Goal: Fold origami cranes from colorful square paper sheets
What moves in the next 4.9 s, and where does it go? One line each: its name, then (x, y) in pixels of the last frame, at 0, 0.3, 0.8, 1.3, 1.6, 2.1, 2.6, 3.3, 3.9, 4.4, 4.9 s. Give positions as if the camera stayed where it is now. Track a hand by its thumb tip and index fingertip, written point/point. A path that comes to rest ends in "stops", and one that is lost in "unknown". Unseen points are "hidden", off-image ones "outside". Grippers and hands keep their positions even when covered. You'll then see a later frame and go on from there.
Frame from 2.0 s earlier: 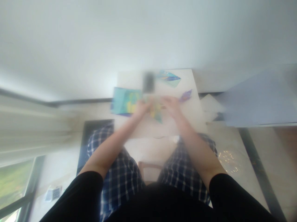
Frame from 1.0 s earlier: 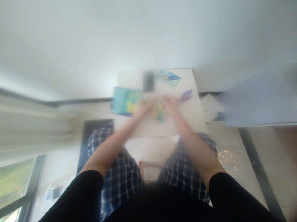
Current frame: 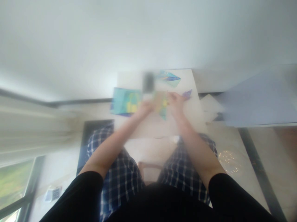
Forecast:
teal and yellow folded origami paper: (161, 105) (162, 105) (159, 103) (158, 102) (159, 102) (158, 103) (157, 105) (157, 106) (157, 108) (158, 100) (155, 100)
left hand: (155, 104)/(155, 105) (157, 108)/(154, 110) (156, 106)/(153, 108) (155, 105)/(152, 108) (154, 105)/(153, 106) (152, 101)/(153, 102) (150, 98)/(150, 99) (148, 99)/(148, 98) (146, 96)/(148, 99) (153, 102)/(150, 104) (153, 104)/(153, 98)
right hand: (167, 91)/(165, 95) (167, 92)/(165, 95) (155, 104)/(159, 106) (159, 103)/(164, 110) (160, 103)/(162, 107) (159, 104)/(166, 109) (156, 107)/(159, 110) (154, 108)/(156, 110) (157, 104)/(161, 109) (160, 97)/(159, 101) (157, 101)/(156, 99)

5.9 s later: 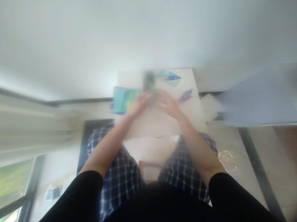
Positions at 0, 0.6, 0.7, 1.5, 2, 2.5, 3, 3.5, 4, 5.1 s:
teal and yellow folded origami paper: (152, 97) (152, 95) (152, 94) (147, 93) (148, 91) (148, 94) (152, 95) (160, 104) (160, 106) (161, 107)
left hand: (149, 95)/(152, 93) (151, 97)/(152, 95) (151, 99)/(152, 96) (149, 100)/(148, 99) (148, 99)/(147, 95) (149, 98)/(148, 96) unknown
right hand: (156, 107)/(155, 92) (155, 109)/(154, 92) (154, 109)/(154, 92) (153, 109)/(153, 94) (154, 106)/(151, 100) (154, 106)/(150, 99) (164, 100)/(160, 91) (160, 99)/(158, 97) (161, 101)/(159, 100) (161, 103)/(158, 100)

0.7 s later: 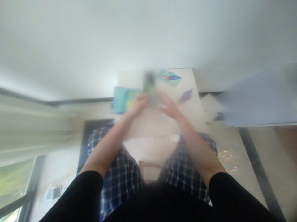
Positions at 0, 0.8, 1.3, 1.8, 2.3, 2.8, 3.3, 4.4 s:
teal and yellow folded origami paper: (152, 94) (148, 93) (148, 92) (148, 94) (153, 95) (161, 104) (160, 106) (161, 107)
right hand: (154, 109)/(154, 92) (153, 109)/(153, 94) (154, 106)/(151, 100) (154, 106)/(150, 99) (164, 100)/(160, 92) (160, 100)/(158, 97) (161, 101)/(159, 100) (161, 103)/(158, 100)

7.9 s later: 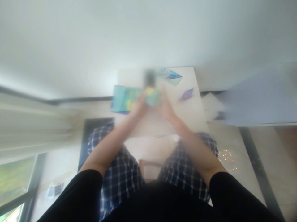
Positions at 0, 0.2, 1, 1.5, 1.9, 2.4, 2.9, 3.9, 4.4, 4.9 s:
teal and yellow folded origami paper: (152, 97) (151, 96) (150, 95) (153, 97) (155, 101) (154, 102) (157, 102) (158, 108) (158, 107) (155, 108)
left hand: (146, 93)/(148, 92) (148, 96)/(148, 91) (147, 92)/(145, 91) (151, 102)/(148, 102) (156, 107)/(154, 104) (156, 108)/(153, 105) (154, 103)/(153, 98) (154, 102)/(155, 100) (154, 100)/(154, 100) (152, 99)/(152, 100)
right hand: (148, 108)/(162, 84) (152, 105)/(158, 87) (156, 104)/(156, 91) (160, 98)/(160, 92) (160, 98)/(159, 97) (160, 97)/(159, 97) (161, 97)/(160, 98) (161, 97)/(159, 97) (160, 96)/(159, 96) (162, 95)/(157, 94)

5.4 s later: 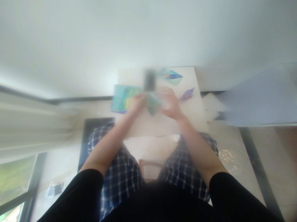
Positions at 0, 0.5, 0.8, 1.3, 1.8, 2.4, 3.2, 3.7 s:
teal and yellow folded origami paper: (153, 103) (153, 98) (153, 97) (153, 99) (154, 101) (155, 102) (152, 103) (150, 103)
right hand: (156, 110)/(154, 97) (155, 111)/(155, 109) (154, 109)/(154, 108) (155, 110)/(153, 109) (155, 111)/(151, 106) (159, 108)/(155, 103) (154, 114)/(154, 114) (153, 115)/(152, 115)

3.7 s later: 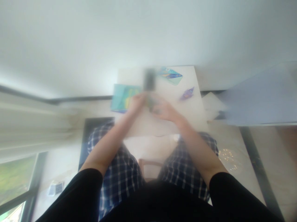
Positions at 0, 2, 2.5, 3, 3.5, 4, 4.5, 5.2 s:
teal and yellow folded origami paper: (150, 102) (148, 97) (148, 96) (149, 94) (149, 95) (153, 100) (156, 102) (156, 104)
right hand: (153, 114)/(152, 115) (153, 103)/(154, 97) (155, 100)/(156, 94) (157, 98)/(158, 97) (159, 96)/(159, 97) (163, 94)/(161, 95) (159, 96)/(158, 92) (158, 97)/(156, 95)

